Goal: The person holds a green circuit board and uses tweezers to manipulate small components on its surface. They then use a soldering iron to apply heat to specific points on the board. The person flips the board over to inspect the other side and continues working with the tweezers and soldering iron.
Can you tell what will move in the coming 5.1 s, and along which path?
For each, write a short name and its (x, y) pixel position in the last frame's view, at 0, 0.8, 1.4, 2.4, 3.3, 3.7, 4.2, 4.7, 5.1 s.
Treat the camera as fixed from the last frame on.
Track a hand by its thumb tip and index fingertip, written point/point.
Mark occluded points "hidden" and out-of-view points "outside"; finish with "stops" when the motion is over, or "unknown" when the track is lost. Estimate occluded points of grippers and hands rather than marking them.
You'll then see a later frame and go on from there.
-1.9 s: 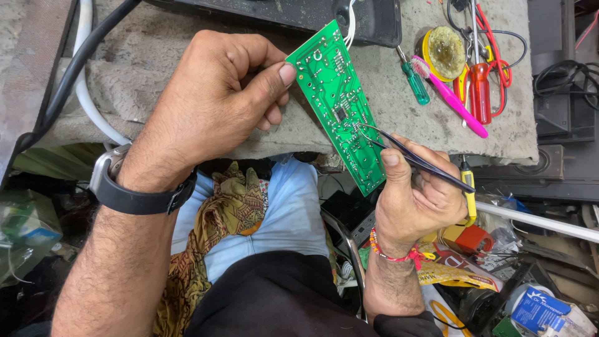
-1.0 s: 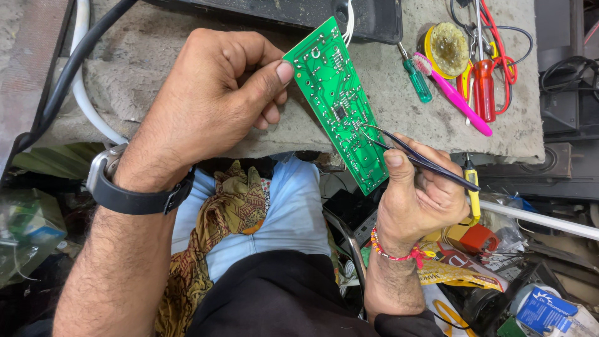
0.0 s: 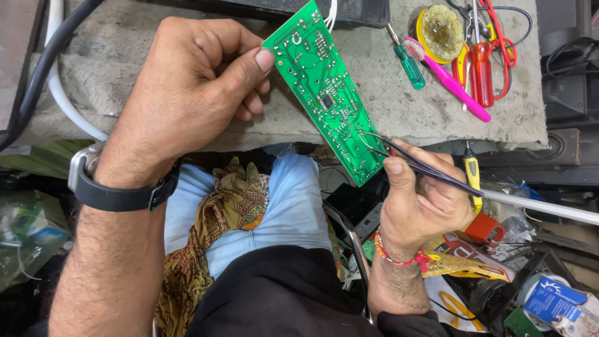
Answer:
green circuit board: (328, 95) (331, 96) (330, 97) (331, 95) (331, 95) (331, 96) (334, 97) (340, 99) (339, 98)
dark curved-tip tweezers: (422, 165) (415, 167) (410, 173) (419, 175) (423, 163) (423, 157) (442, 184) (438, 205) (434, 208)
left hand: (270, 53)/(272, 70) (272, 53)/(274, 71) (271, 51)/(274, 70) (272, 49)/(273, 68) (273, 49)/(273, 68) (270, 51)/(266, 70) (273, 49)/(275, 65) (281, 41)/(279, 52) (276, 44)/(276, 55)
right hand: (393, 155)/(417, 149) (383, 153)/(403, 152) (382, 162)/(405, 156) (387, 163)/(412, 157) (392, 150)/(413, 148) (393, 145)/(414, 140) (419, 173)/(439, 168) (414, 194)/(437, 191) (409, 198)/(433, 194)

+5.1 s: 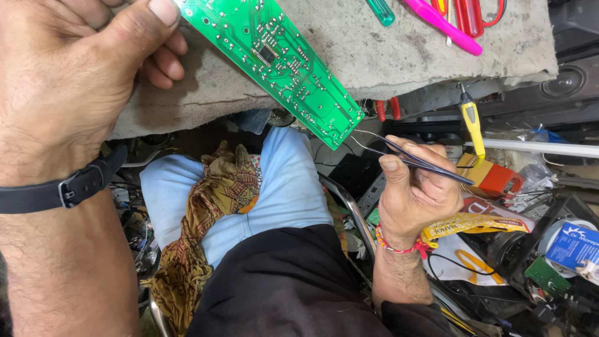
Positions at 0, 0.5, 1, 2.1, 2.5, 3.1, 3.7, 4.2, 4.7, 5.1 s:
green circuit board: (267, 51) (272, 52) (271, 53) (273, 51) (266, 53) (248, 55) (233, 54) (221, 48) (214, 44) (214, 42)
dark curved-tip tweezers: (413, 159) (407, 160) (395, 166) (418, 159) (400, 165) (377, 158) (363, 130) (328, 102) (319, 93) (316, 98)
left hand: outside/(173, 12) outside/(178, 10) outside/(178, 10) outside/(174, 2) outside/(173, 12) (156, 8)/(166, 31) (144, 17)/(162, 39) (139, 14)/(163, 31) stops
right hand: (384, 154)/(410, 144) (378, 152)/(402, 144) (371, 155)/(394, 151) (389, 153)/(418, 143) (370, 163)/(397, 153) (341, 157)/(376, 139) (321, 133)/(363, 109) (279, 97)/(308, 81) (280, 90)/(302, 73) (280, 94)/(303, 76)

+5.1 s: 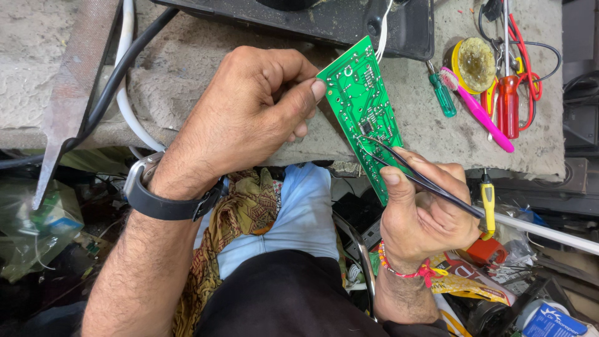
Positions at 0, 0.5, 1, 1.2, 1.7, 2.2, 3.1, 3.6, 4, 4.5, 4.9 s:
green circuit board: (366, 121) (366, 120) (365, 122) (362, 122) (361, 122) (363, 119) (368, 128) (375, 138) stops
dark curved-tip tweezers: (422, 182) (422, 181) (421, 183) (420, 181) (419, 179) (419, 176) (547, 166) (456, 72) (440, 75) (435, 76) (442, 70)
left hand: (320, 83)/(325, 96) (320, 83)/(324, 98) (320, 81)/(325, 89) (318, 81)/(323, 92) (316, 81)/(321, 95) (310, 72)/(314, 96) (313, 75)/(321, 90) (318, 87)/(325, 96) (321, 82)/(329, 92) stops
right hand: (388, 166)/(416, 161) (387, 164)/(414, 159) (388, 164)/(412, 158) (385, 162)/(409, 157) (384, 160)/(409, 155) (382, 163)/(408, 151) (468, 171)/(525, 135) (392, 105)/(420, 59) (376, 103)/(403, 62) (373, 102)/(401, 61) (381, 98)/(410, 53)

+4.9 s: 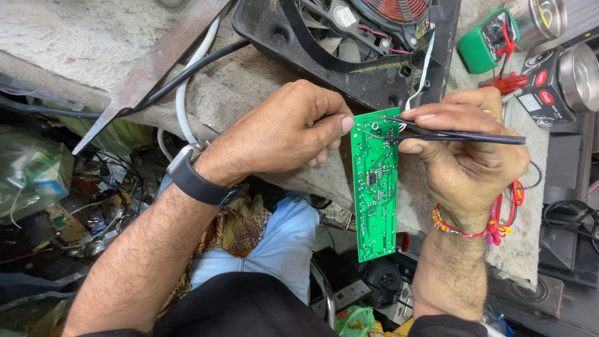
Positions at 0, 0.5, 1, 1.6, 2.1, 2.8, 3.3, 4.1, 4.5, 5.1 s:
green circuit board: (375, 183) (376, 183) (383, 182) (443, 193) (425, 187) stops
dark curved-tip tweezers: (445, 135) (440, 139) (469, 149) (589, 189) (575, 248) (507, 252) (484, 214) (526, 218) (388, 286) (358, 271)
left hand: (352, 121)/(349, 133) (353, 121)/(351, 133) (346, 117)/(345, 129) (352, 120)/(345, 122) (361, 118)/(354, 120) (361, 113)/(356, 113) (358, 114)/(353, 114) (360, 92)/(358, 93) (279, 109)/(288, 114) (270, 115)/(272, 121)
right hand: (395, 143)/(423, 117) (387, 145)/(416, 123) (412, 153)/(447, 128) (566, 187)/(587, 178) (549, 229)/(579, 230) (490, 240)/(508, 241) (466, 204)/(482, 203) (503, 210)/(526, 201) (371, 277)/(391, 270) (347, 265)/(354, 257)

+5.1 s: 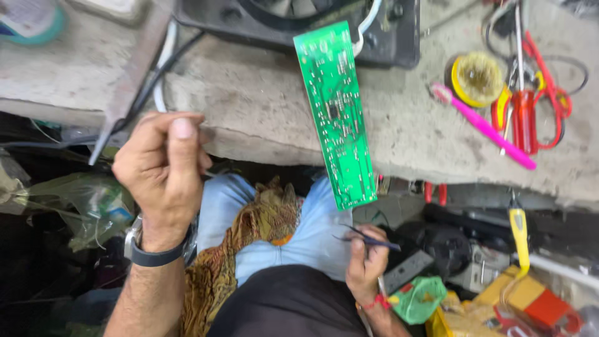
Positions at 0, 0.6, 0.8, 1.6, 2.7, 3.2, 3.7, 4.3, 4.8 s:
green circuit board: (337, 114) (319, 118) (320, 117) (319, 120) (329, 125) (331, 127) stops
dark curved-tip tweezers: (370, 240) (446, 204) (445, 200) (463, 196) (507, 182) (460, 111) (443, 107) (440, 114) (453, 124)
left hand: (184, 122)/(198, 126) (249, 41)/(270, 66) (262, 41)/(276, 61) (267, 41)/(278, 49) (272, 64)/(279, 56) (273, 70)/(279, 64) (275, 72)/(279, 67) stops
right hand: (357, 237)/(363, 227) (439, 206)/(446, 190) (436, 202)/(441, 188) (460, 195)/(460, 183) (489, 178)/(502, 168) (427, 110)/(455, 93) (406, 111)/(430, 89) (402, 117)/(429, 95) (416, 119)/(452, 102)

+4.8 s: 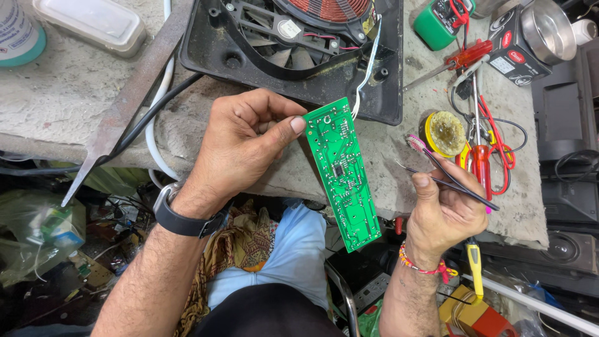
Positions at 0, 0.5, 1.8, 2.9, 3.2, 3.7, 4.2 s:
dark curved-tip tweezers: (448, 182) (443, 177) (440, 178) (441, 178) (442, 179) (452, 173) (474, 186)
right hand: (417, 172)/(448, 162) (418, 176)/(447, 165) (416, 173)/(444, 166) (418, 175)/(445, 167) (417, 177)/(446, 168) (433, 173)/(453, 163) (456, 178)/(476, 170)

